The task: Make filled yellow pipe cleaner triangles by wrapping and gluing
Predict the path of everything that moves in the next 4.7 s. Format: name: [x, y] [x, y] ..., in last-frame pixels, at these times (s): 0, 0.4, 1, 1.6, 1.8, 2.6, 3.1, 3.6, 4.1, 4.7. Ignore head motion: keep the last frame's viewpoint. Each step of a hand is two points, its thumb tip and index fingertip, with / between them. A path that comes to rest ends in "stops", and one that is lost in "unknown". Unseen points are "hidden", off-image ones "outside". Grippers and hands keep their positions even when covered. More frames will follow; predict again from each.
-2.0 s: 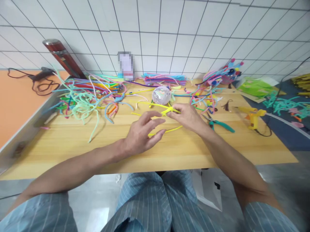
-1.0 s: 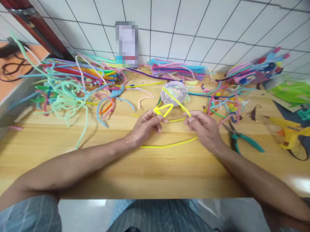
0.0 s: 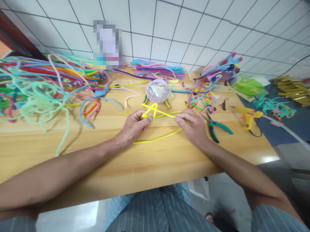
yellow pipe cleaner triangle: [151, 111] [151, 109] [151, 108] [150, 107] [145, 105] [154, 114] [154, 111] [153, 108] stops
long yellow pipe cleaner: [172, 116] [174, 123] [174, 124] [174, 124] [169, 130] stops
yellow hot glue gun: [249, 115] [249, 115] [249, 115] [249, 115] [249, 115] [246, 100] [244, 86] [173, 123] stops
left hand: [153, 120]/[152, 118] [155, 117]/[149, 120] [153, 113]/[149, 119] [151, 111]/[147, 118] [148, 108]/[144, 115] [152, 117]/[150, 122] [150, 113]/[147, 120] [152, 110]/[148, 119] [150, 112]/[152, 119] [150, 113]/[152, 119]
right hand: [176, 118]/[172, 120] [177, 123]/[175, 127] [177, 124]/[175, 129] [175, 125]/[174, 130] [172, 130]/[171, 131] unknown

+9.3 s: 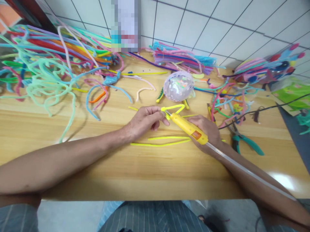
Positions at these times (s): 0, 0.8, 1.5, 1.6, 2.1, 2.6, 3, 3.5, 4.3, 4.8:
yellow hot glue gun: [189, 129] [190, 128] [190, 129] [190, 129] [190, 128] [190, 129] [191, 129] [190, 128] outside [291, 109]
right hand: [188, 129]/[184, 124] [188, 129]/[183, 124] [187, 129]/[182, 125] [187, 129]/[182, 125] [187, 129]/[182, 124] [186, 129]/[182, 125] [187, 129]/[183, 124] [187, 129]/[183, 124] outside [277, 112]/[280, 114]

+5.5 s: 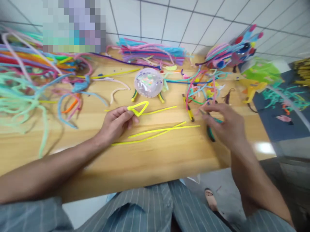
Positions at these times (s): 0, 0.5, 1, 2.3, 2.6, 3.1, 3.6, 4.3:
yellow pipe cleaner triangle: [139, 108] [134, 107] [134, 104] [140, 108] [140, 108] [141, 110] [139, 108] [142, 110]
long yellow pipe cleaner: [164, 130] [163, 131] [162, 128] [165, 121] [169, 118] [166, 121] stops
left hand: [134, 114]/[132, 119] [129, 112]/[130, 118] [129, 110]/[133, 117] [136, 116]/[137, 122] [136, 115]/[139, 123] [136, 118]/[139, 124] [135, 114]/[137, 119] [138, 117]/[141, 124]
right hand: [203, 115]/[203, 112] [140, 135]/[140, 135] [143, 126]/[141, 127] [145, 118]/[144, 122] [154, 114]/[151, 117] [148, 119]/[146, 123] [150, 116]/[149, 120] [148, 116]/[146, 120]

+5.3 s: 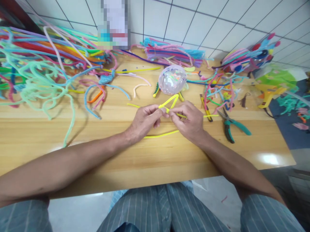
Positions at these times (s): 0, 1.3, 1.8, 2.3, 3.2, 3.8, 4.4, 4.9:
long yellow pipe cleaner: [189, 117] [191, 118] [195, 117] [196, 117] [199, 127] [199, 126] [198, 125] [196, 125]
right hand: [173, 112]/[170, 116] [170, 112]/[176, 116] [172, 113]/[178, 117] [175, 111]/[181, 111] [286, 117]/[277, 129] [175, 116]/[177, 120] [170, 115]/[174, 118] [167, 115]/[174, 117]

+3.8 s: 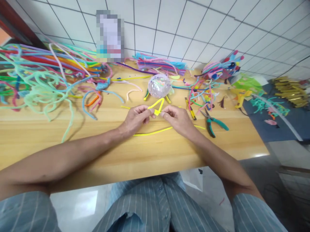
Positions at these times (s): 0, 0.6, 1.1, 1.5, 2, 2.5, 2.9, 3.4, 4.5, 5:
yellow pipe cleaner triangle: [156, 106] [157, 105] [157, 105] [158, 106] [159, 108] [160, 107] [157, 107] [157, 108] [158, 117] [158, 118]
long yellow pipe cleaner: [181, 121] [180, 120] [178, 121] [178, 121] [179, 122] [179, 122] [179, 123] [178, 82] [166, 66] [164, 63]
left hand: [156, 111]/[153, 116] [156, 111]/[154, 117] [155, 110]/[154, 116] [156, 111]/[155, 117] [159, 111]/[154, 118] [154, 115]/[154, 109] [154, 114]/[154, 116] [152, 110]/[149, 110] [158, 116]/[155, 115] [158, 117]/[155, 117]
right hand: [162, 114]/[163, 118] [157, 113]/[161, 116] [155, 113]/[161, 115] [156, 113]/[163, 117] [157, 115]/[163, 118] [159, 114]/[165, 118] [157, 115]/[161, 118] [168, 122]/[165, 115] [157, 112]/[158, 110] [157, 112]/[159, 111]

